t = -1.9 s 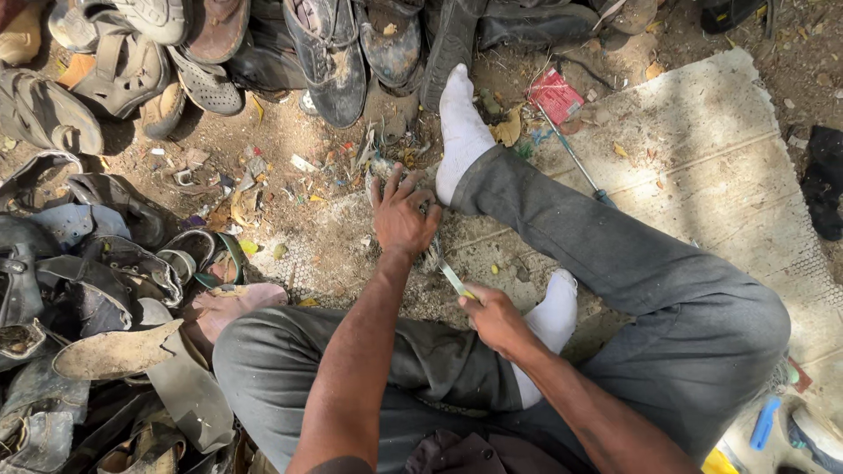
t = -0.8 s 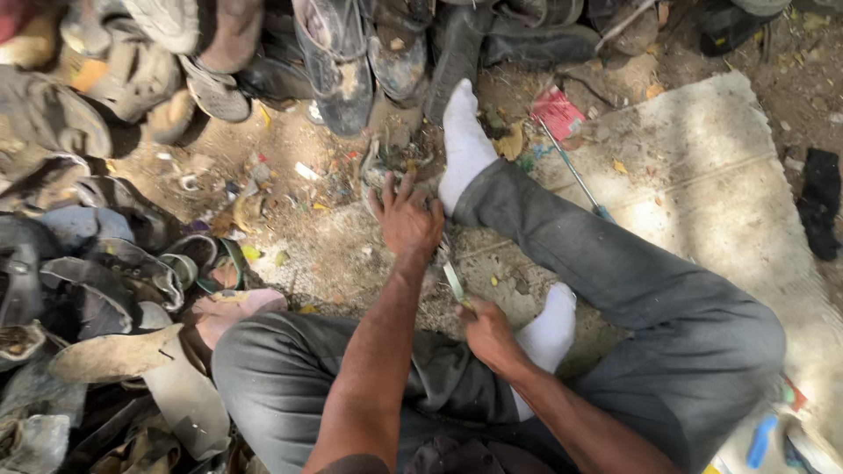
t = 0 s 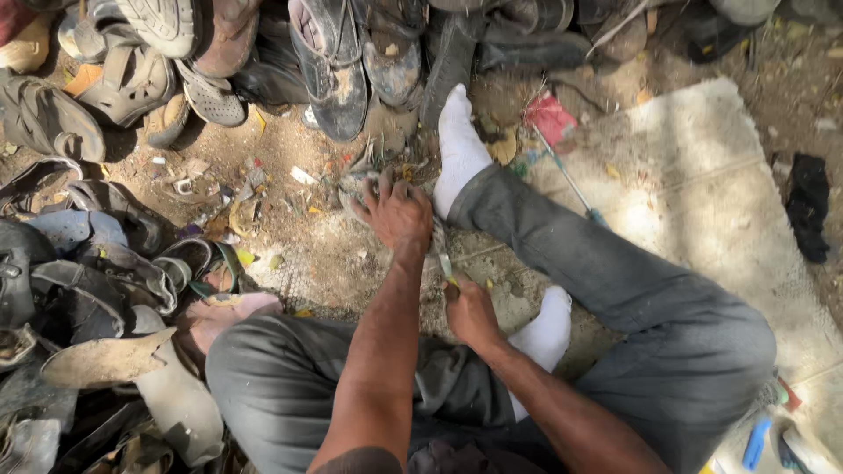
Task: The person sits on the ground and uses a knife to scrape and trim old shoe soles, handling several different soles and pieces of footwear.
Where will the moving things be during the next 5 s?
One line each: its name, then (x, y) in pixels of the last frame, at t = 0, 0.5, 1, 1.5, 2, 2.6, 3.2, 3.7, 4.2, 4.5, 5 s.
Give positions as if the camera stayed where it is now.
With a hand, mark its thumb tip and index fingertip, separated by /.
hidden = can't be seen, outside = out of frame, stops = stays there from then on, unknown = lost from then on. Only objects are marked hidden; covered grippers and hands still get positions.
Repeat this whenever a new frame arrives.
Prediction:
yellow-handled knife: (448, 270) (448, 271) (452, 262) (449, 272) (448, 270) (441, 274) (436, 269) (437, 278) (426, 282) (432, 297) (426, 294)
dusty grey worn shoe sole: (386, 205) (372, 217) (404, 266) (403, 266) (403, 261) (399, 257) (396, 262) (398, 262) stops
left hand: (415, 190)/(410, 189) (406, 193)/(398, 195) (437, 251)/(415, 234) (430, 247)/(413, 237) (418, 232)/(402, 237) (412, 230)/(398, 232) (424, 233)/(393, 234) (423, 226)/(392, 231) (422, 231)/(396, 236) (423, 231)/(399, 229) (420, 227)/(397, 229)
right hand: (449, 285)/(447, 282) (450, 280)/(451, 282) (462, 275)/(459, 262) (459, 289)/(460, 284) (450, 287)/(449, 273) (450, 296)/(454, 283) (441, 288)/(442, 279) (443, 300)/(444, 287) (433, 301)/(433, 291) (438, 318)/(437, 301) (435, 318)/(432, 310)

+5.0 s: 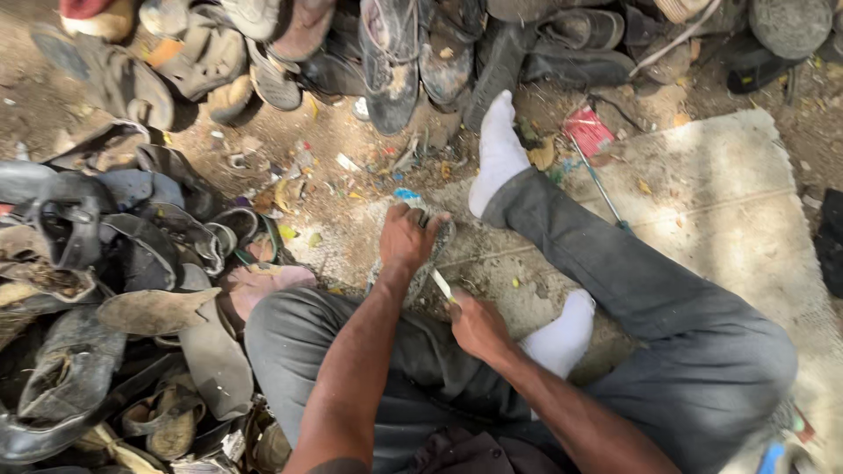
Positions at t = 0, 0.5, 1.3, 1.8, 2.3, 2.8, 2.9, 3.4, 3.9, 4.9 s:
yellow-handled knife: (444, 286) (448, 279) (456, 304) (461, 295) (459, 288) (457, 284) (456, 273) (454, 299) (434, 340) (468, 259)
dusty grey worn shoe sole: (424, 257) (427, 253) (433, 247) (425, 237) (420, 232) (422, 231) (422, 233) (427, 232) (445, 228) (431, 243)
left hand: (444, 220)/(421, 221) (442, 204)/(417, 216) (435, 186)/(408, 197) (416, 185)/(397, 208) (432, 210)/(387, 203) (426, 202)/(377, 192) (425, 202)/(378, 193) (429, 198)/(384, 193) (429, 190)/(386, 196) (346, 262)/(351, 257)
right hand: (452, 309)/(448, 301) (451, 294)/(453, 289) (472, 337)/(471, 326) (471, 320)/(471, 306) (465, 313)/(468, 296) (463, 306)/(465, 293) (461, 295)/(461, 284) (457, 316)/(456, 302) (431, 346)/(424, 333) (463, 277)/(478, 263)

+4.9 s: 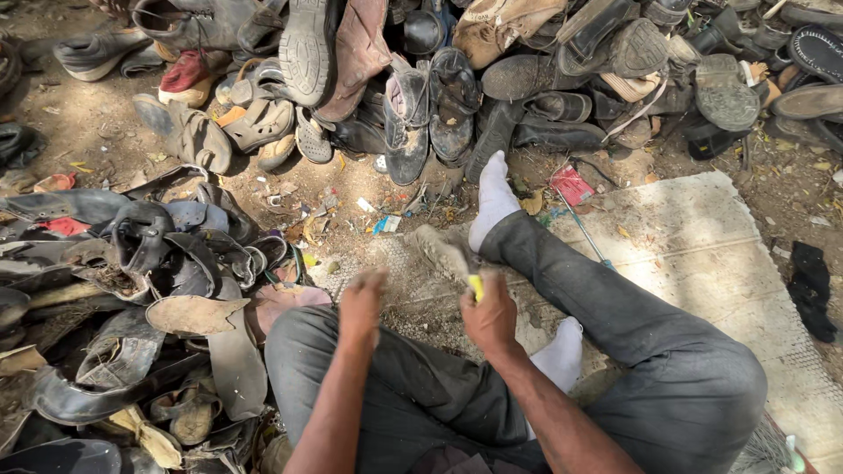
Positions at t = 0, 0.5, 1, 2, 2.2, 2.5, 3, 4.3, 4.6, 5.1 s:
yellow-handled knife: (472, 274) (470, 276) (746, 178) (463, 103) (465, 127) (454, 244) (491, 279) (449, 273) (451, 276) (450, 286)
dusty grey worn shoe sole: (441, 259) (450, 262) (641, 238) hidden hidden hidden hidden hidden hidden hidden
dusty black leather shoe: (452, 105) (452, 105) (452, 105) (436, 92) (430, 113) (420, 257) (428, 280) (441, 257) stops
left hand: (370, 270)/(374, 269) (417, 272)/(436, 282) (407, 270)/(413, 277) (437, 262)/(434, 269) (434, 259)/(432, 267) (380, 246)/(373, 243) (410, 281)/(405, 277) (438, 276)/(421, 285) stops
right hand: (467, 290)/(480, 277) (470, 291)/(481, 278) (748, 242)/(720, 223) (452, 130)/(471, 111) (447, 152)/(455, 156) (455, 263)/(462, 267) (496, 297)/(493, 307) (457, 294)/(462, 283) (462, 304)/(468, 292) (459, 308)/(463, 303)

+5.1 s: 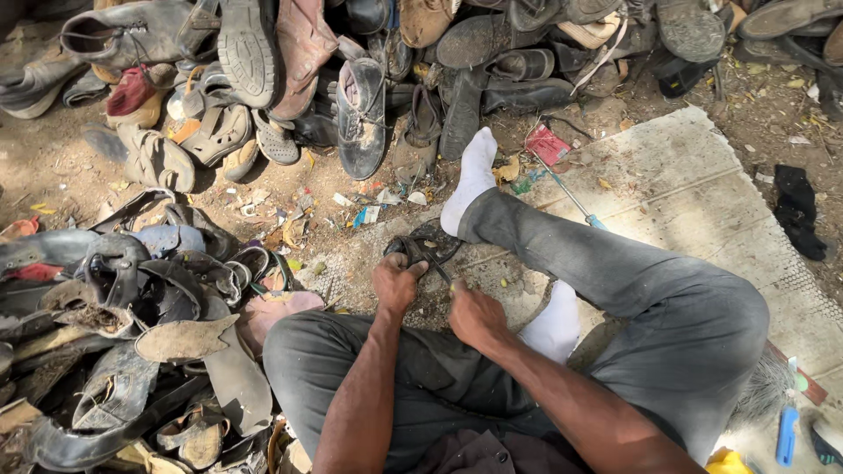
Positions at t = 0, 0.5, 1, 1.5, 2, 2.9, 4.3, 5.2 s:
yellow-handled knife: (443, 274) (435, 293) (443, 306) (458, 309) (467, 302) (463, 317) (463, 317) (480, 304)
dusty black leather shoe: (423, 249) (424, 248) (430, 246) (433, 253) (440, 257) (438, 265) (452, 262) (468, 258)
left hand: (424, 265)/(407, 276) (418, 257)/(408, 266) (425, 258)/(416, 273) (432, 258)/(429, 269) (418, 258)/(424, 261) (420, 258)/(421, 267) (428, 254)/(443, 245) (455, 286)/(461, 261)
right hand: (454, 294)/(457, 289) (436, 299)/(438, 307) (444, 315)/(444, 314) (462, 321)/(461, 317) (469, 328)/(474, 325) (468, 332)/(473, 335) (454, 325)/(456, 330) (471, 312)/(469, 319)

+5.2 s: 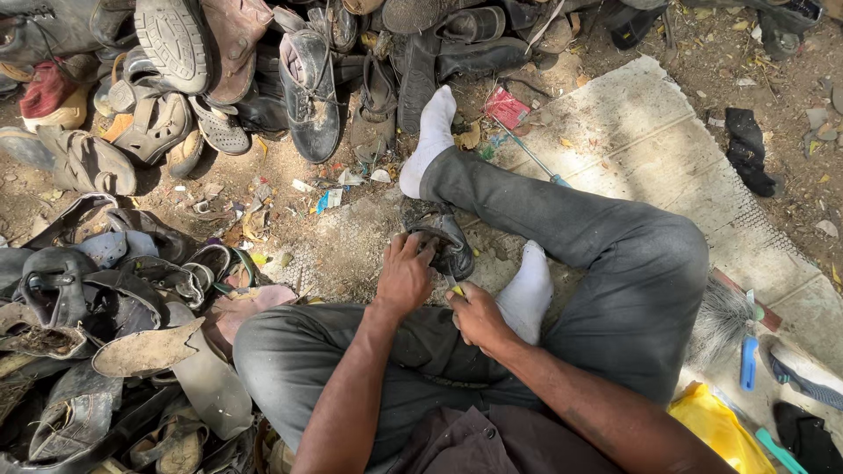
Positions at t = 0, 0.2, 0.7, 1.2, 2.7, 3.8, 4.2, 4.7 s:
yellow-handled knife: (456, 286) (460, 280) (463, 244) (449, 248) (425, 257) (434, 277) (437, 277) (425, 243)
dusty black leather shoe: (439, 241) (437, 241) (402, 248) (385, 251) (378, 243) (385, 241) (389, 239) (388, 226)
left hand: (429, 271)/(432, 245) (435, 274)/(429, 254) (446, 246)/(425, 242) (424, 236)/(410, 244) (397, 224)/(396, 236) (388, 214)/(394, 226) (430, 253)/(396, 240) (420, 236)/(394, 231)
right hand: (448, 295)/(447, 303) (453, 292)/(452, 298) (460, 249)/(464, 247) (452, 259)/(454, 253) (429, 273)/(429, 267) (434, 283)/(432, 285) (433, 285)/(438, 284) (428, 250)/(429, 245)

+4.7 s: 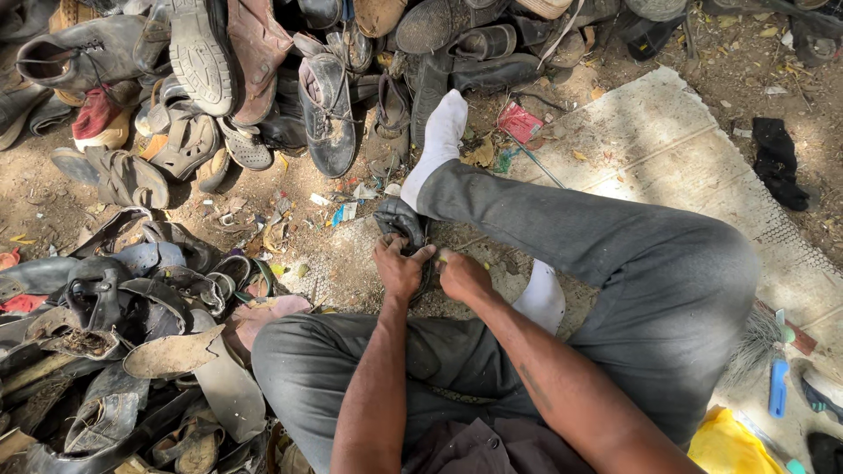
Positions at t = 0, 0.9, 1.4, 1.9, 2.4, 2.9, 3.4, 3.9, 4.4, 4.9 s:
yellow-handled knife: (439, 257) (442, 287) (447, 304) (468, 318) (458, 320) (465, 319) (456, 305) (456, 273) (456, 240) (288, 274)
dusty black leather shoe: (402, 240) (408, 241) (412, 250) (420, 249) (419, 252) (425, 262) (431, 254) (415, 254) (391, 261) (405, 253)
dark brown insole: hidden hidden hidden hidden hidden (436, 242) (437, 230) (449, 250) (423, 241) (274, 223)
left hand: (434, 250)/(408, 244) (416, 248)/(397, 240) (414, 244)/(407, 242) (420, 247)/(414, 247) (418, 248)/(417, 251) (406, 249)/(405, 258) (406, 247)/(407, 254) (440, 273)/(409, 265) (394, 293)/(374, 285) (419, 268)/(409, 271)
right hand: (441, 264)/(443, 259) (445, 295)/(449, 300) (444, 313)/(448, 325) (466, 326)/(463, 325) (456, 336)/(457, 344) (461, 332)/(458, 324) (449, 308)/(445, 311) (441, 326)/(442, 318) (449, 267)/(464, 250) (308, 280)/(300, 269)

